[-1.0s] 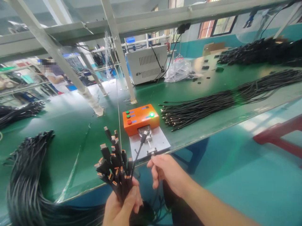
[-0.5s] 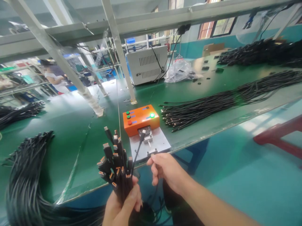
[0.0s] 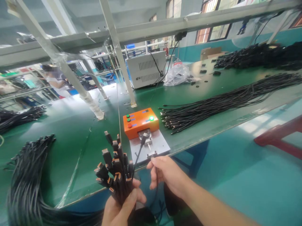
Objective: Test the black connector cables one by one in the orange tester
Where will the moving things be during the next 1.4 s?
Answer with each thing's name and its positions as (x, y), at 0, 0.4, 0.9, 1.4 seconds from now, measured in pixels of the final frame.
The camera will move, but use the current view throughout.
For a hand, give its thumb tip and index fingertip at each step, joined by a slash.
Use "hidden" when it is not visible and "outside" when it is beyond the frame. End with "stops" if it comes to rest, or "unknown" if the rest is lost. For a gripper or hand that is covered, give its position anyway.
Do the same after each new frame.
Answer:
bundle of black connector cables: (122, 181) (123, 181) (125, 183) (115, 177)
black connector cable: (152, 160) (168, 161) hidden hidden
black connector cable: (144, 139) (146, 139) (146, 144) (136, 136)
right hand: (152, 158)/(149, 169) (166, 164)/(174, 176) (144, 182)/(142, 186) (145, 183)/(144, 186)

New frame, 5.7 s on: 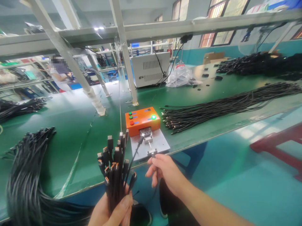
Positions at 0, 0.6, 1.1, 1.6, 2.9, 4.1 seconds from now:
black connector cable: (153, 156) (152, 155) (166, 171) hidden hidden hidden
black connector cable: hidden hidden (135, 172) (162, 160) (153, 156) hidden
right hand: (152, 159)/(150, 163) (151, 157)/(148, 161) (162, 172)/(165, 180) (156, 163)/(149, 166) (152, 156)/(151, 163) (162, 180)/(161, 171)

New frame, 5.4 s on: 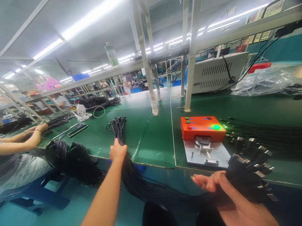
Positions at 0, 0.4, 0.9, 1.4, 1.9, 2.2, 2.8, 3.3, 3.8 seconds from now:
bundle of black connector cables: (243, 179) (239, 176) (233, 174) (223, 165) (218, 168) (216, 169) (219, 171) (205, 163) (189, 161)
black connector cable: hidden hidden hidden hidden hidden hidden hidden (235, 154) (254, 155)
left hand: (123, 145)/(118, 142) (128, 141)/(120, 137) (228, 200)/(239, 193) (224, 201)/(226, 179) (216, 184)/(217, 175) (218, 186)/(220, 175) (221, 185)/(228, 187) (215, 176)/(217, 171) (202, 171)/(204, 173)

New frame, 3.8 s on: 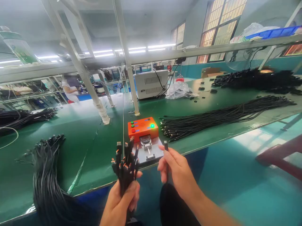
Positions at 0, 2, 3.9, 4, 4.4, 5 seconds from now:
bundle of black connector cables: (126, 173) (120, 172) hidden hidden (132, 172) (113, 172)
black connector cable: hidden (138, 164) (152, 159) (152, 163) hidden hidden
black connector cable: hidden hidden hidden hidden (149, 150) (152, 161)
right hand: (165, 149)/(158, 148) (154, 173)/(154, 182) (151, 162)/(149, 168) (153, 168)/(151, 175) (157, 159)/(155, 165) (153, 162)/(150, 169)

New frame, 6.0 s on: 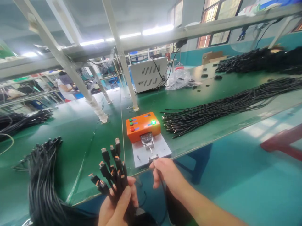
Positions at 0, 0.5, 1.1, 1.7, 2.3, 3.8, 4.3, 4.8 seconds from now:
bundle of black connector cables: (116, 182) (124, 183) (117, 182) (115, 179) (117, 178) (118, 181) (118, 179) (119, 178)
black connector cable: (154, 161) (177, 175) hidden hidden hidden hidden hidden hidden
black connector cable: hidden hidden (128, 159) (125, 158) (129, 157) (156, 163) stops
left hand: (130, 186)/(131, 183) (136, 188)/(138, 182) (131, 183)/(131, 183) (133, 181)/(127, 178) (132, 182)/(131, 179) (136, 182)/(133, 181) (136, 182)/(135, 180) (133, 185)/(133, 183)
right hand: (154, 160)/(151, 167) (174, 180)/(180, 190) (157, 162)/(154, 171) (157, 165)/(155, 173) (155, 161)/(153, 170) (156, 166)/(153, 171) (155, 164)/(152, 169) (155, 168)/(152, 173)

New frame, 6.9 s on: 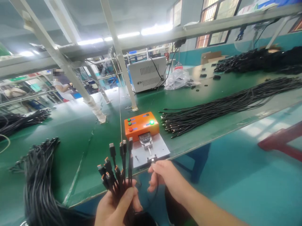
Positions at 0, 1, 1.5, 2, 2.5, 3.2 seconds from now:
bundle of black connector cables: (118, 182) (121, 187) (122, 185) (122, 184) (118, 183) (130, 182)
left hand: (134, 185)/(135, 184) (139, 187)/(138, 190) (138, 185)/(138, 189) (138, 185)/(140, 194) (135, 184)/(137, 187) (142, 187)/(140, 181)
right hand: (153, 164)/(152, 171) (154, 166)/(154, 174) (154, 166)/(152, 172) (153, 162)/(154, 171) (153, 165)/(153, 171) (153, 162)/(147, 167)

